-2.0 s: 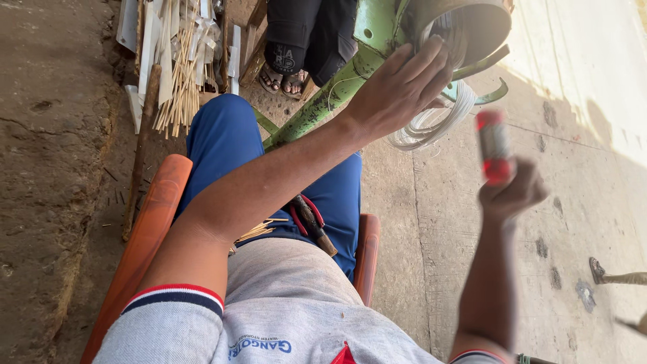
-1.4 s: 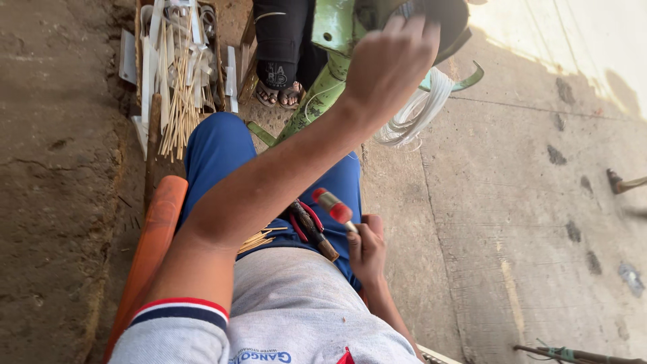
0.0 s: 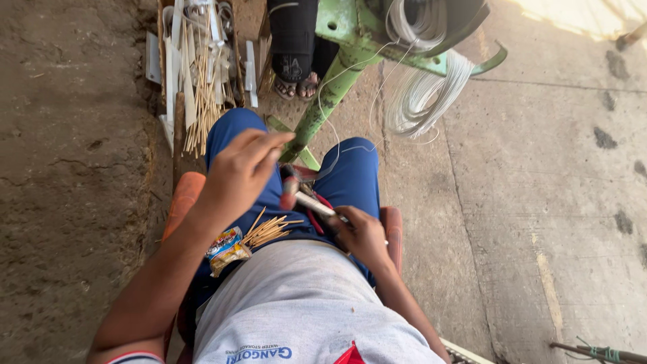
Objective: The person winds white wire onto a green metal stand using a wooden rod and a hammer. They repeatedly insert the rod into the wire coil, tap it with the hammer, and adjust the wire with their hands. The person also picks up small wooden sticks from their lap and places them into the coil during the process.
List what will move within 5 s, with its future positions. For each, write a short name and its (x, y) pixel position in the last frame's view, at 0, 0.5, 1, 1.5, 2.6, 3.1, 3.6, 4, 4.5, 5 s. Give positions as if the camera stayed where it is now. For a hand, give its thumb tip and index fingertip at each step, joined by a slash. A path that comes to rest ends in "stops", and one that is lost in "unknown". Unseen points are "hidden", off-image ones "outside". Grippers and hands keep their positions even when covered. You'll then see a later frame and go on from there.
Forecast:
red-tipped mallet with metal handle: (308, 201) (351, 219) (351, 216) (346, 214) stops
cylindrical motor stator with white windings: (430, 20) (430, 20) hidden hidden hidden hidden hidden (414, 32) (413, 22) (418, 23)
small wooden stick: hidden hidden hidden hidden (321, 197) (322, 283) (321, 275) (317, 275) (313, 272) (431, 141)
left hand: (279, 155)/(284, 141) (246, 198)/(243, 191) (262, 194)/(262, 188) (267, 221)/(267, 217) (283, 207)/(279, 203) unknown
right hand: (331, 222)/(335, 211) (367, 252)/(367, 239) (357, 236)/(361, 232) (306, 210)/(304, 204) (334, 204)/(336, 201) (337, 283)/(334, 277) (330, 275)/(331, 268) (328, 272)/(330, 266) (325, 270)/(328, 263) (431, 147)/(439, 152)

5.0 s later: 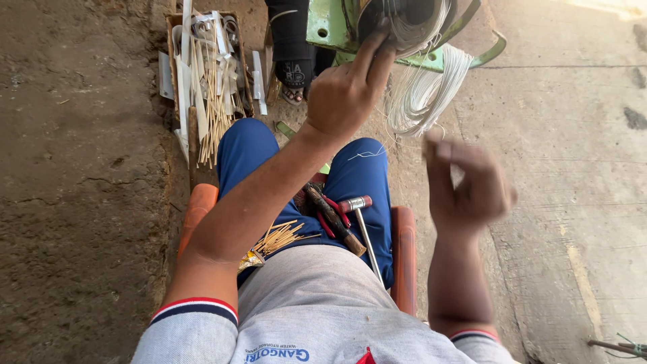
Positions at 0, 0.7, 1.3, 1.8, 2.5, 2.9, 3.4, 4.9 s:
red-tipped mallet with metal handle: (360, 219) (360, 219) (360, 219) (360, 219) (360, 219) (360, 219) (354, 213) (390, 146)
cylindrical motor stator with white windings: (406, 20) (410, 10) (413, 10) (420, 14) (419, 12) (414, 15) (401, 14) (426, 24)
left hand: (381, 62)/(388, 38) (377, 60)/(386, 40) (384, 22)/outside (380, 10)/outside (381, 11)/outside (378, 18)/outside (371, 59)/(380, 43) (375, 33)/(374, 37)
right hand: (430, 146)/(437, 151) (409, 35)/(408, 39) (388, 42)/(397, 41) (397, 35)/(401, 31) (392, 44)/(394, 43) (384, 67)/(393, 52) (354, 228)/(361, 218) (386, 166)/(396, 161)

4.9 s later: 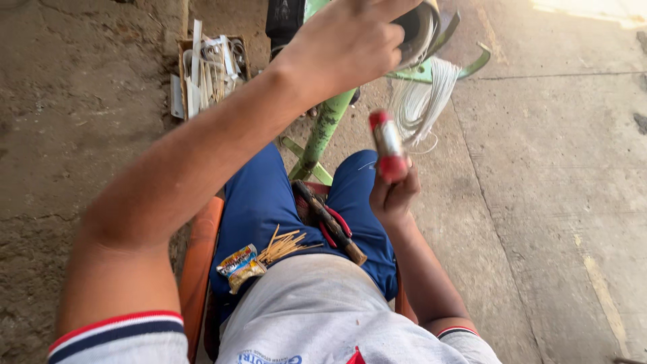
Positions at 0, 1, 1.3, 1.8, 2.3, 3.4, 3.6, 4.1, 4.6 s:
red-tipped mallet with metal handle: (389, 152) (398, 134) (398, 138) (391, 98) (391, 89) (401, 104) (384, 82) (402, 120) (408, 152)
cylindrical motor stator with white windings: (417, 32) (418, 27) (420, 27) (419, 24) (423, 26) (425, 22) (426, 22) (428, 25) (420, 30)
left hand: (367, 44)/(367, 48) (376, 38)/(373, 38) (374, 34)/(372, 37) (375, 33)/(373, 36) (378, 36)/(376, 37) (390, 33)/(388, 30) (396, 31)/(395, 30) (398, 30)/(395, 26) (383, 40)/(391, 37)
right hand: (386, 172)/(395, 166) (388, 120)/(395, 102) (382, 112)/(384, 99) (381, 108)/(381, 103) (386, 107)/(387, 92) (396, 110)/(398, 83) (388, 105)/(393, 87) (386, 104)/(386, 88) (389, 166)/(396, 146)

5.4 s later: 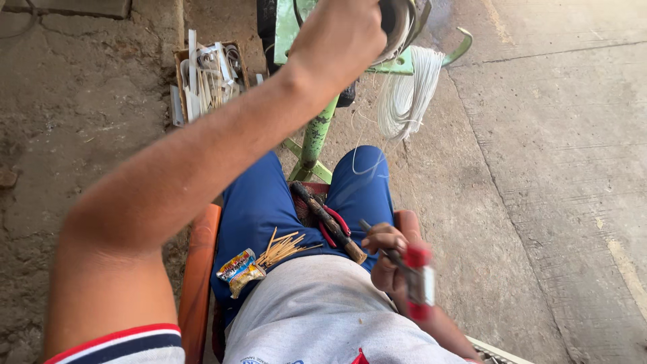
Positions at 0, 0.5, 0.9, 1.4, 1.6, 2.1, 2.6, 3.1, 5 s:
red-tipped mallet with metal handle: (412, 275) (371, 239) (357, 238) (386, 209) (383, 198) (386, 73) (460, 53) (405, 30) (414, 190)
cylindrical motor stator with white windings: (394, 25) (377, 28) (375, 25) (368, 24) (390, 29) (379, 26) (381, 25) (378, 18) outside
green metal swivel stand top: (384, 63) (384, 63) (384, 63) (384, 63) (384, 63) (384, 63) (384, 63) (384, 63) (350, 34)
left hand: (339, 33)/(340, 37) (336, 20)/(339, 20) (347, 23)/(345, 24) (334, 12)/outside (344, 6)/(344, 15) (334, 62)/(343, 41) (382, 69)/(367, 29) (389, 57)/(365, 34) (312, 44)/(292, 14)
right hand: (385, 262)/(371, 242) (369, 244)/(359, 227) (361, 250)/(362, 229) (384, 233)/(391, 212) (387, 224)/(392, 202) (414, 131)/(416, 98) (449, 109)/(454, 69) (442, 85)/(433, 45) (416, 204)/(421, 191)

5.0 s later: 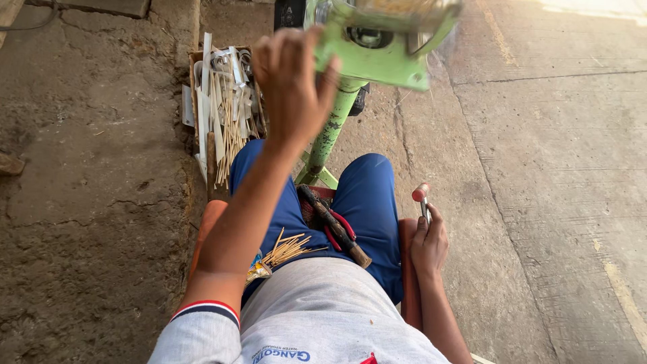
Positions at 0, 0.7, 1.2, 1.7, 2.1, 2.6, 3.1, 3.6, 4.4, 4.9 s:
red-tipped mallet with metal handle: (423, 203) (421, 204) (425, 206) (420, 197) (453, 69) (427, 47) (403, 32) (414, 46) (417, 47) (410, 44)
cylindrical motor stator with white windings: (404, 12) (421, 10) (434, 8) (408, 27) (388, 43) (382, 39) (385, 36) (375, 33) (386, 35) (389, 41)
green metal swivel stand top: (376, 53) (395, 59) (407, 63) (397, 69) (390, 74) stops
coil of white wire: hidden hidden (293, 31) (285, 36) (278, 39) stops
right hand: (424, 217)/(430, 204) (423, 219)/(430, 205) (424, 222)/(432, 209) (422, 214)/(428, 197) (473, 116)/(472, 88) (441, 95)/(439, 61) (433, 81)/(415, 46) (448, 80)/(418, 47) (422, 95)/(430, 59) (425, 96)/(439, 62)

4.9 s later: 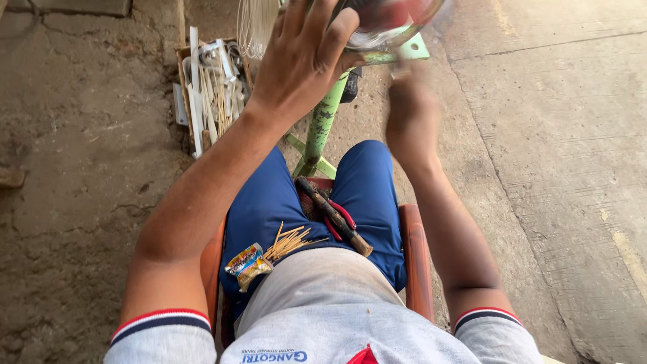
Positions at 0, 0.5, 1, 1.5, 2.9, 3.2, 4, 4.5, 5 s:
red-tipped mallet with metal handle: (392, 22) (405, 15) (431, 19) (415, 27) (422, 164) (423, 164) (428, 169) (452, 52) (373, 14)
cylindrical motor stator with white windings: (369, 20) (365, 21) (361, 22) (368, 14) (350, 23) (346, 24) (371, 27) (370, 13) (354, 9)
green metal swivel stand top: (379, 56) (379, 56) (379, 56) (379, 56) (337, 51) (365, 56) (352, 64) (363, 59) (358, 59)
coil of white wire: (257, 28) (257, 28) (257, 28) (257, 28) (257, 28) (254, 35) (425, 96) (408, 84) (408, 84)
left hand: (358, 59)/(347, 25) (349, 49)/(342, 21) (351, 50)/(342, 19) (357, 47)/(341, 45) (387, 63)/(368, 17) (377, 63)/(365, 36) (295, 58)/(279, 22) (345, 17)/outside (327, 10)/outside
right hand: (412, 76)/(423, 39) (408, 62)/(421, 21) (410, 75)/(416, 39) (427, 74)/(424, 38) (416, 178)/(428, 162) (415, 179)/(429, 162) (422, 189)/(436, 170) (435, 106)/(450, 66) (398, 75)/(398, 37)

